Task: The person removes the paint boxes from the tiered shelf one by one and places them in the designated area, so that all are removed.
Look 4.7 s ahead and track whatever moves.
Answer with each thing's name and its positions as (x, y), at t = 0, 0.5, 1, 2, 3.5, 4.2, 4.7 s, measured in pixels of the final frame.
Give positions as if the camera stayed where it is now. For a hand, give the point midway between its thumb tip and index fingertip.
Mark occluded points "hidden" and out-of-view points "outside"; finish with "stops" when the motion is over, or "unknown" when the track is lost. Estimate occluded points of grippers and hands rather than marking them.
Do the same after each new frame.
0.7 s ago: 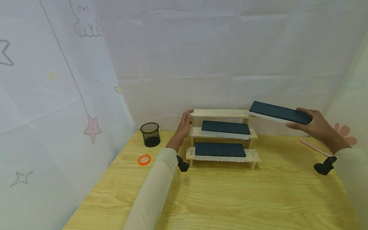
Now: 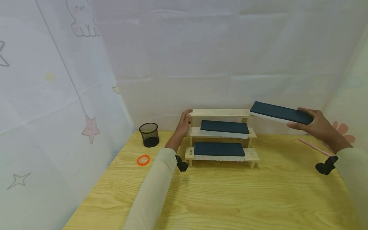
dark blue and white paint box: (281, 114) (283, 116) (285, 117) (285, 119) (283, 126) (281, 132) (279, 136)
right hand: (291, 116) (293, 117) (294, 119) (294, 122) (292, 129) (288, 134) (286, 137)

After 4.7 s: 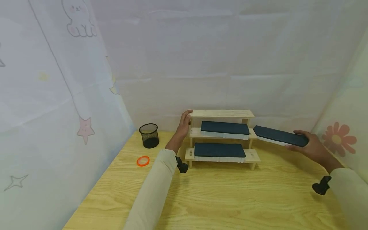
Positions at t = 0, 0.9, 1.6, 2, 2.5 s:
dark blue and white paint box: (280, 137) (275, 145) (275, 147) stops
left hand: (186, 113) (186, 113) (185, 116) (186, 127) (186, 128)
right hand: (286, 138) (281, 149) (280, 152) (280, 152) (268, 135)

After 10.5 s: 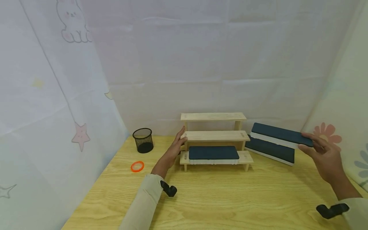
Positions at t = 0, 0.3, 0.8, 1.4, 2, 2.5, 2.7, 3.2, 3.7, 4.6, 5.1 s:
dark blue and white paint box: (282, 135) (283, 138) (283, 142) (280, 148) (277, 151) (277, 152) (277, 153) (277, 155) (275, 158) (273, 163) (273, 162)
right hand: (297, 142) (298, 144) (299, 147) (296, 151) (293, 154) (293, 154) (293, 155) (292, 157) (290, 159) (283, 169) (283, 169)

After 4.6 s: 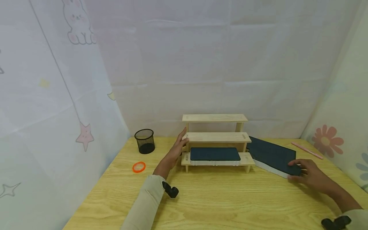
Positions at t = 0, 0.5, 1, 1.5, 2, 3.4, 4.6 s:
right hand: (284, 171) (285, 171) (285, 171) (284, 166) (257, 154) (230, 155) (236, 153)

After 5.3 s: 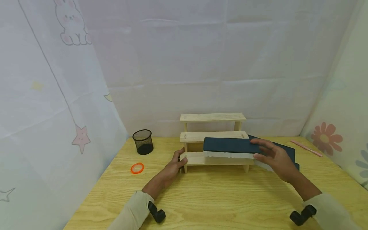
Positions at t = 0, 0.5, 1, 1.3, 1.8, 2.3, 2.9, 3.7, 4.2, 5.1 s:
dark blue and white paint box: (232, 148) (241, 147) (248, 147) (252, 147) (260, 149) (266, 151) (272, 154) (279, 158) (285, 163) (287, 169)
right hand: (250, 149) (260, 148) (268, 148) (273, 149) (281, 152) (288, 155) (294, 158) (302, 164) (308, 167) (309, 172)

